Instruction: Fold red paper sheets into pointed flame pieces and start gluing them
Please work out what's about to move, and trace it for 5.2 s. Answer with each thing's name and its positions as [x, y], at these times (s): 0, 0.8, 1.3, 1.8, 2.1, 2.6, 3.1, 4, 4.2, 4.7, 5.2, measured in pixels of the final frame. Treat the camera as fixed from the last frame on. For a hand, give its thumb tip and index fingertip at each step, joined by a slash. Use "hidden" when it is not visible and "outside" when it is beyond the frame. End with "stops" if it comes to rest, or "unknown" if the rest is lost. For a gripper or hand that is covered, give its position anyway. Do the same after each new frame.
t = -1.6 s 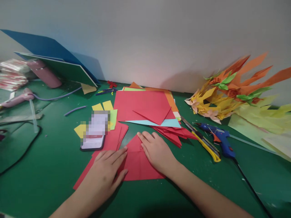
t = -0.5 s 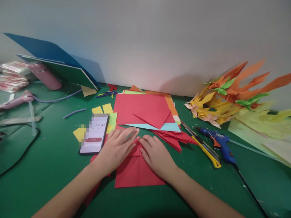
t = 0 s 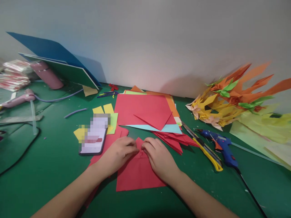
left hand: [136, 147]/[138, 154] [141, 156]/[147, 149] [142, 155]/[146, 148] [139, 156]/[145, 145] [139, 156]/[141, 143] [127, 147]/[138, 141] [141, 157]/[143, 152] [139, 150]/[144, 148] [139, 150]/[144, 147] [135, 148]/[144, 145] [135, 150]/[144, 146]
right hand: [147, 148]/[141, 150] [143, 154]/[141, 158] [143, 154]/[142, 157] [144, 153]/[141, 156] [137, 164]/[138, 146] [147, 147]/[143, 143] [153, 142]/[150, 139] [152, 148]/[147, 150] [151, 149]/[147, 150] [152, 151]/[146, 150] [151, 151]/[146, 151]

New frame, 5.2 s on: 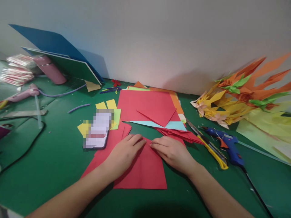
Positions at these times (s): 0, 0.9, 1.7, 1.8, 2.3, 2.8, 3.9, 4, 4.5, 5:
left hand: [137, 146]/[146, 142] [135, 148]/[147, 143] [135, 151]/[148, 143] [134, 151]/[148, 143] [135, 150]/[147, 144] [135, 147]/[145, 145] [135, 147]/[142, 142] [135, 147]/[141, 142] [135, 148]/[139, 142] [131, 146]/[141, 144]
right hand: [154, 147]/[148, 147] [155, 147]/[149, 147] [151, 145]/[146, 141] [151, 146]/[148, 142] [155, 142]/[159, 147] [152, 146]/[149, 146] [147, 151]/[148, 151] [147, 149]/[144, 147] [148, 149]/[142, 139] [149, 148]/[144, 142]

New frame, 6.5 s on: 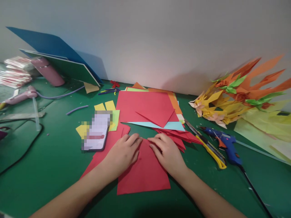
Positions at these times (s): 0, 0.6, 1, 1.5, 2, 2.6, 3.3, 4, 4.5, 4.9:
left hand: [136, 147]/[142, 142] [135, 148]/[142, 140] [136, 148]/[142, 143] [135, 149]/[141, 143] [136, 149]/[139, 142] [129, 141]/[131, 137] [132, 141]/[134, 143] [133, 145]/[134, 153] stops
right hand: [152, 142]/[146, 140] [150, 146]/[143, 143] [142, 158]/[144, 156] [147, 151]/[142, 153] [147, 152]/[144, 152] [149, 151]/[140, 144] [151, 148]/[141, 145] [151, 147]/[142, 140] stops

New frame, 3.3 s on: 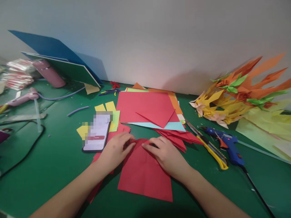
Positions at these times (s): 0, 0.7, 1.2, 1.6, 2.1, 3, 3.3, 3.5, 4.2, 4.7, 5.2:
left hand: [132, 142]/[134, 143] [133, 146]/[135, 154] [134, 146]/[135, 153] [133, 147]/[136, 153] [133, 148]/[136, 154] [132, 149]/[138, 151] [134, 149]/[137, 151] [133, 149]/[137, 150] [131, 150]/[135, 151] [137, 149]/[130, 147] [134, 149]/[140, 153]

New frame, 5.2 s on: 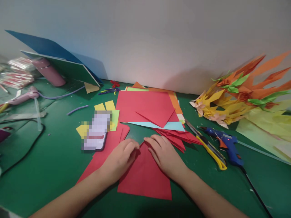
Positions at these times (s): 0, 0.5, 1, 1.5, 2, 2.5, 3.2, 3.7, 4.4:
partly folded red paper sheet: [144, 171] [144, 172] [145, 171] [146, 170] [146, 171] [146, 170] [150, 172] [151, 173] [147, 133]
left hand: [133, 149]/[139, 152] [135, 153]/[141, 155] [136, 153]/[145, 147] [139, 151]/[144, 146] [137, 151]/[144, 145] [136, 153]/[144, 150] [137, 150]/[142, 152] [138, 154]/[140, 153] [132, 144]/[130, 144]
right hand: [150, 146]/[143, 140] [150, 145]/[145, 143] [150, 145]/[147, 148] [150, 145]/[147, 148] [150, 145]/[147, 148] [150, 145]/[146, 147] [144, 150]/[140, 142] [148, 146]/[142, 142] [141, 156]/[139, 151]

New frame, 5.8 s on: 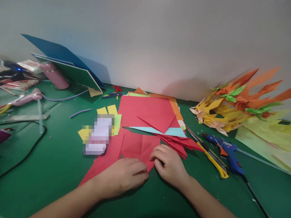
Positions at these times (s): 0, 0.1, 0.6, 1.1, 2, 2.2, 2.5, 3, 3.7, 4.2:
partly folded red paper sheet: [142, 151] [142, 151] [141, 157] [142, 158] [140, 166] stops
left hand: [145, 176]/[146, 178] [144, 174]/[147, 176] [154, 190]/[154, 189] [153, 192]/[149, 192] [145, 184]/[141, 146] [144, 183]/[142, 145] [146, 184]/[142, 145] [146, 185]/[142, 145] [146, 185]/[142, 145] [146, 186]/[143, 149]
right hand: [157, 156]/[151, 163] [158, 156]/[153, 163] [154, 153]/[146, 149] [152, 149]/[147, 138] [149, 154]/[144, 155] [147, 157]/[142, 159] [147, 157]/[142, 158] [147, 160]/[141, 160] stops

